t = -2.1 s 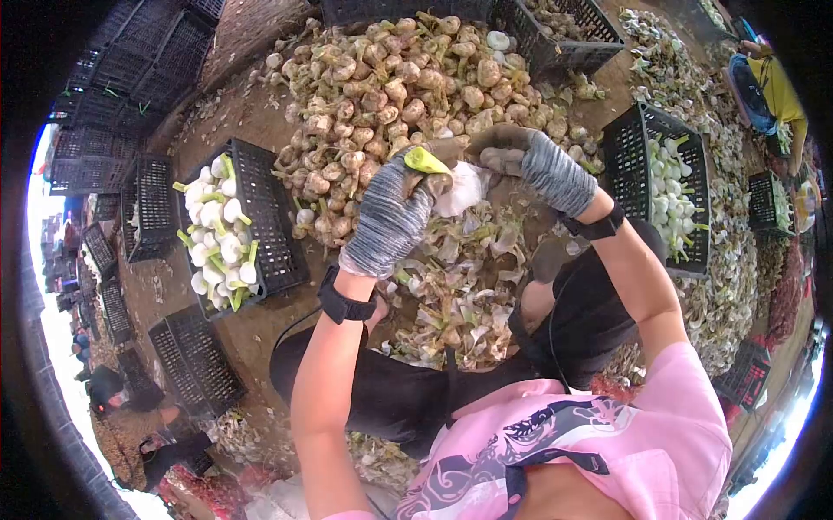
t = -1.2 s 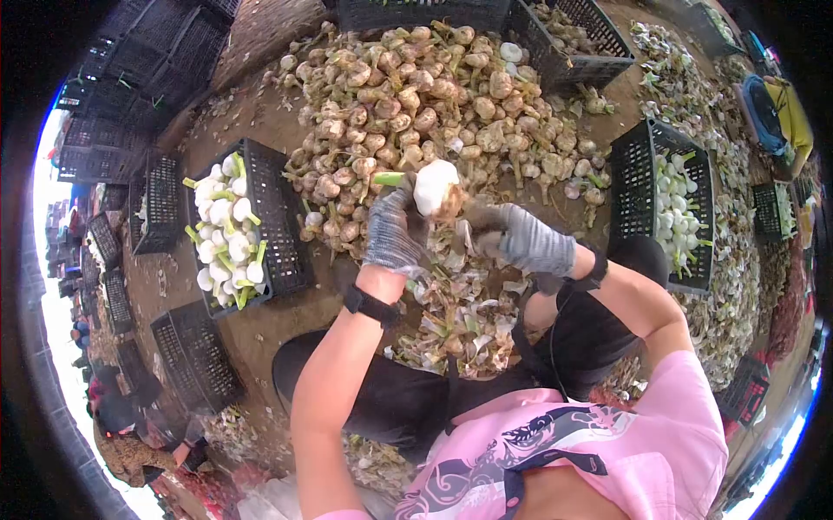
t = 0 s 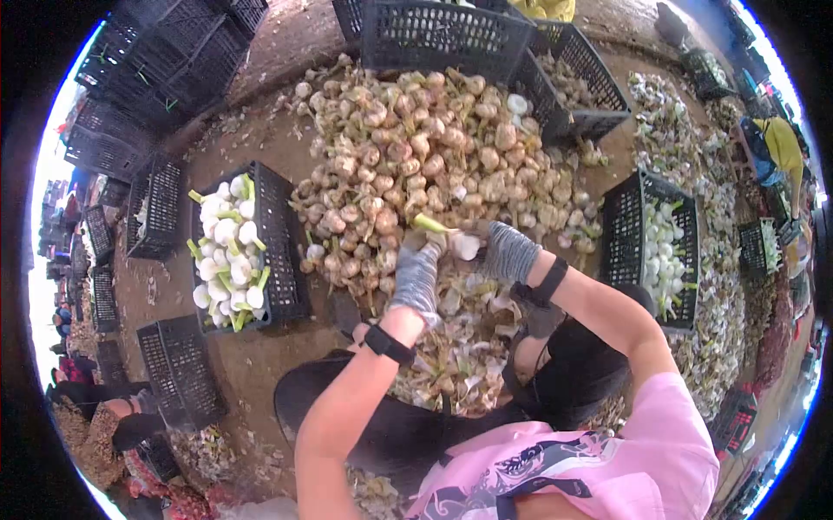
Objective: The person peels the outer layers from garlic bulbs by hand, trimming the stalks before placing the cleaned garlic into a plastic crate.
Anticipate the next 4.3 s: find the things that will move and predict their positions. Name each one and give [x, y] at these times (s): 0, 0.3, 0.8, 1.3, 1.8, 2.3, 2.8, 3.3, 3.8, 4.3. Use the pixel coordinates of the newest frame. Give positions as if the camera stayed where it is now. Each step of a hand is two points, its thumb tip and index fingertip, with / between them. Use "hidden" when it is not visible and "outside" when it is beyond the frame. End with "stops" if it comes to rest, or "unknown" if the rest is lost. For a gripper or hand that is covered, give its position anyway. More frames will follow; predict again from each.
garlic bulb with stalk: [463, 243] [450, 27] hidden hidden hidden hidden hidden hidden hidden hidden
garlic bulb with stalk: hidden hidden hidden [422, 195] [443, 220] [447, 220] [436, 247] [458, 246] [437, 215] [419, 245]
left hand: [440, 237]/[437, 230] [429, 236]/[423, 226] [430, 233]/[429, 227] [431, 219]/[398, 186] [464, 245]/[438, 199] [453, 231]/[443, 201] [402, 203]/[436, 223] [453, 234]/[447, 219] [409, 216]/[415, 208] [397, 215]/[409, 214]
right hand: [466, 225]/[454, 220] [477, 30]/[458, 33] [432, 137]/[435, 129] [448, 171]/[444, 170] [475, 212]/[469, 206] [483, 212]/[472, 202] [475, 253]/[468, 234] [489, 231]/[480, 222] [491, 256]/[472, 242] [485, 167]/[495, 166]

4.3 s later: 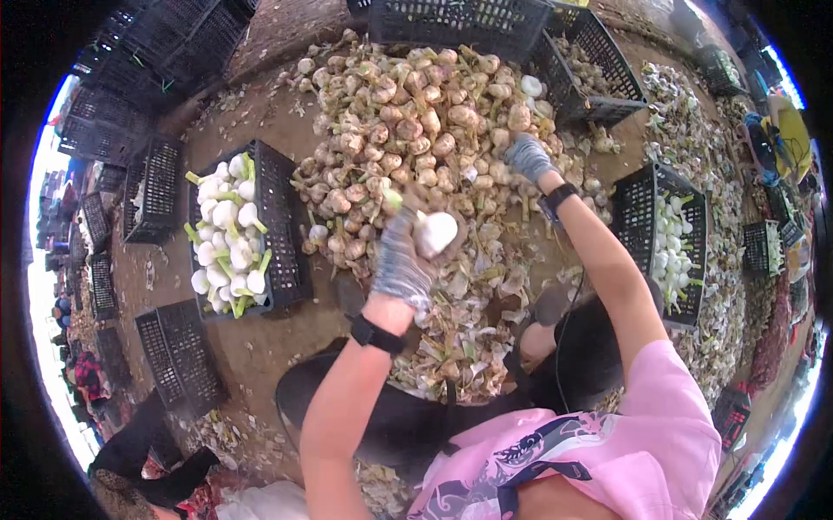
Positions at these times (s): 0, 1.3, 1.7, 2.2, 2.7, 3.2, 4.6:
garlic bulb with stalk: [436, 233] [464, 258] [437, 258] [461, 257] [465, 251] [459, 273] [447, 241]
large garlic bulb with stalk: hidden [462, 194] [454, 207] [479, 198] [475, 191] [514, 248] [474, 190]
left hand: [413, 200]/[425, 199] [490, 225]/[458, 174] [416, 180]/[475, 202] [474, 214]/[474, 199] [476, 205]/[463, 186] [485, 244]/[488, 222] [429, 189]/[453, 193]
right hand: [500, 149]/[510, 149] [500, 179]/[499, 177] [508, 230]/[502, 208] [537, 211]/[525, 193] [512, 225]/[499, 196] [547, 170]/[517, 167] [507, 204]/[514, 174]

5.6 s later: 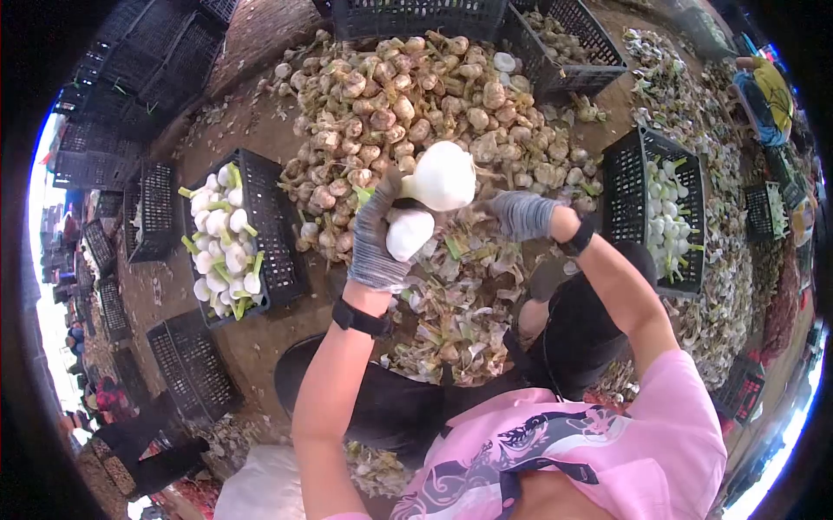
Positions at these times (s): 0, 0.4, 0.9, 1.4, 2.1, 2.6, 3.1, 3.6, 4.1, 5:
large garlic bulb with stalk: [442, 177] [427, 187] outside hidden hidden hidden hidden hidden hidden hidden
garlic bulb with stalk: hidden hidden hidden hidden [417, 151] [435, 161] [431, 181] [441, 170] [442, 167] [443, 187]
left hand: [389, 172]/[417, 173] [449, 185]/[415, 170] [404, 165]/[373, 144] [423, 183]/[410, 172] [438, 173]/[407, 126] [439, 176]/[428, 140] [388, 150]/[415, 158] [423, 160]/[428, 154] [421, 167]/[423, 155] [424, 172]/[428, 156]
right hand: [490, 217]/[481, 203] [442, 168]/[418, 175] outside [473, 76]/[469, 70] [441, 134]/[438, 131] [470, 153]/[462, 140] [466, 175]/[452, 162] [476, 173]/[469, 157] [494, 166]/[476, 150] [459, 165]/[454, 155]

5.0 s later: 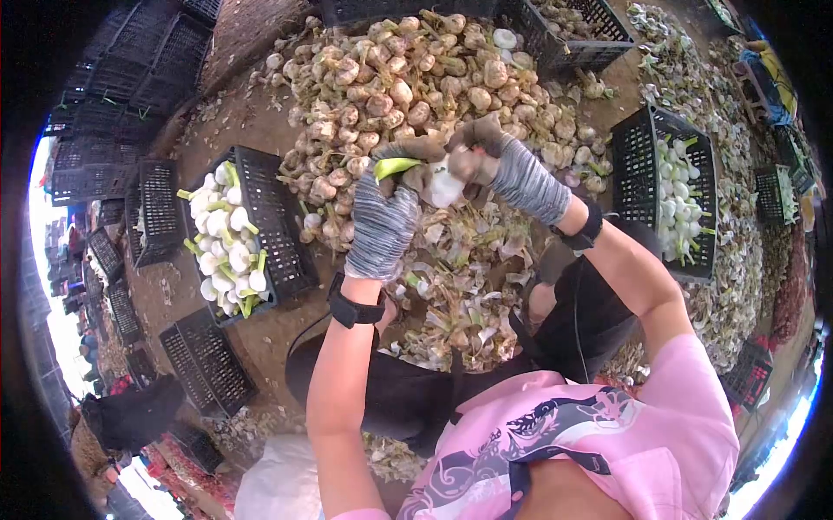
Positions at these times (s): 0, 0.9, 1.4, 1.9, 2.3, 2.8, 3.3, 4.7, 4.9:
garlic bulb with stalk: [442, 182] [406, 171] [434, 226] [419, 214] [412, 226] [420, 253] [405, 251] [403, 236] [393, 247]
large garlic bulb with thick stalk: hidden hidden hidden [458, 89] [397, 161] [431, 180] [410, 192] [453, 189] [440, 201]
left hand: [421, 168]/[424, 150] [373, 172]/[392, 152] [418, 182]/[430, 176] [412, 168]/[403, 165] [420, 183]/[395, 148] [452, 220]/[418, 150] [353, 169]/[420, 167] [396, 186]/[410, 175] [381, 192]/[411, 169]
right hand: [459, 158]/[453, 145] [478, 231]/[464, 219] [503, 75]/[513, 78] [456, 103]/[469, 85] [442, 139]/[438, 125] [476, 154]/[466, 150] [467, 192]/[460, 174] [525, 132]/[482, 139] [532, 190]/[494, 174]

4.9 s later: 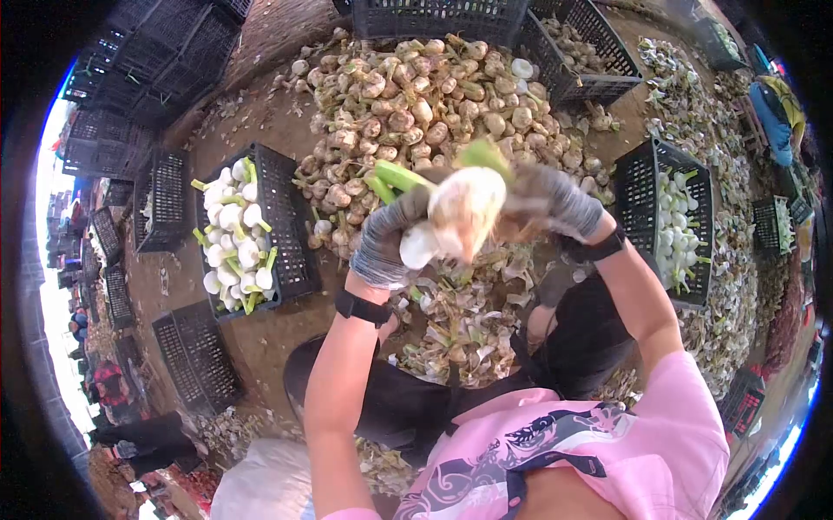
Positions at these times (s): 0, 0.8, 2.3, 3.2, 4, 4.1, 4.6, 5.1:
garlic bulb with stalk: [419, 246] [412, 229] hidden hidden hidden hidden hidden hidden
large garlic bulb with thick stalk: [465, 208] [436, 178] outside hidden hidden hidden hidden hidden
garlic bulb with stalk: hidden hidden hidden [440, 88] [472, 175] [464, 173] [464, 185] [478, 187]
left hand: [415, 193]/[440, 178] [399, 180]/[419, 167] outside [446, 81]/[429, 77] [483, 220]/[455, 158] [474, 195]/[459, 167] [464, 180]/[478, 176] [458, 168]/[475, 177]
right hand: [546, 205]/[512, 190] [501, 225]/[497, 213] [516, 143]/[502, 143] [496, 160]/[503, 136] [506, 181]/[500, 169] [513, 178]/[504, 162] [507, 191]/[501, 176] [509, 191]/[499, 179]

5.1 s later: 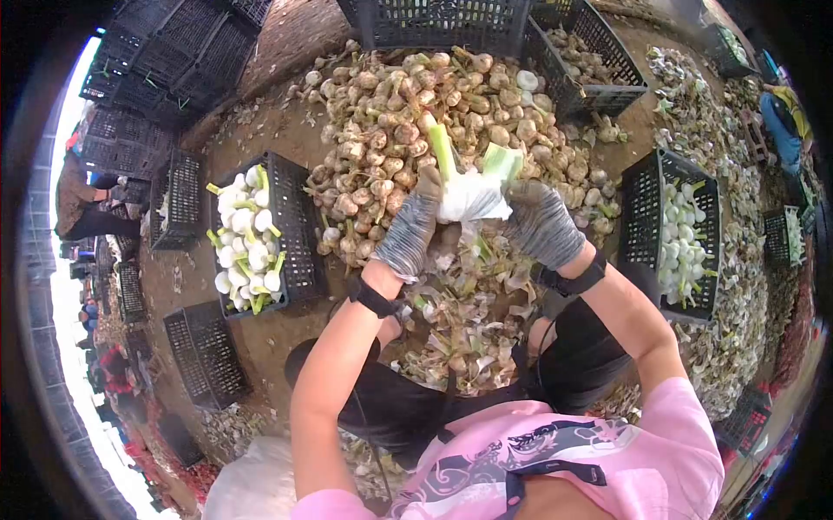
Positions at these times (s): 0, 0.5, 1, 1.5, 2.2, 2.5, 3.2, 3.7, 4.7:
garlic bulb with stalk: [465, 198] [467, 184] [411, 157] [456, 178] [425, 107] outside hidden hidden hidden
garlic bulb with stalk: hidden hidden hidden hidden hidden hidden [411, 120] [491, 155] [461, 197]
left hand: [443, 179]/[463, 188] [442, 178]/[442, 168] [391, 170]/[408, 151] [448, 185]/[456, 172] [406, 90]/[424, 89] outside [421, 127]/[411, 116] [502, 149]/[496, 137] [428, 164]/[456, 181]
right hand: [496, 202]/[487, 190] [499, 200]/[491, 180] [502, 289]/[487, 283] [511, 190]/[501, 180] [494, 190]/[503, 178] [494, 209]/[503, 202] [491, 225]/[496, 214] [498, 171]/[508, 161] [496, 208]/[484, 198]

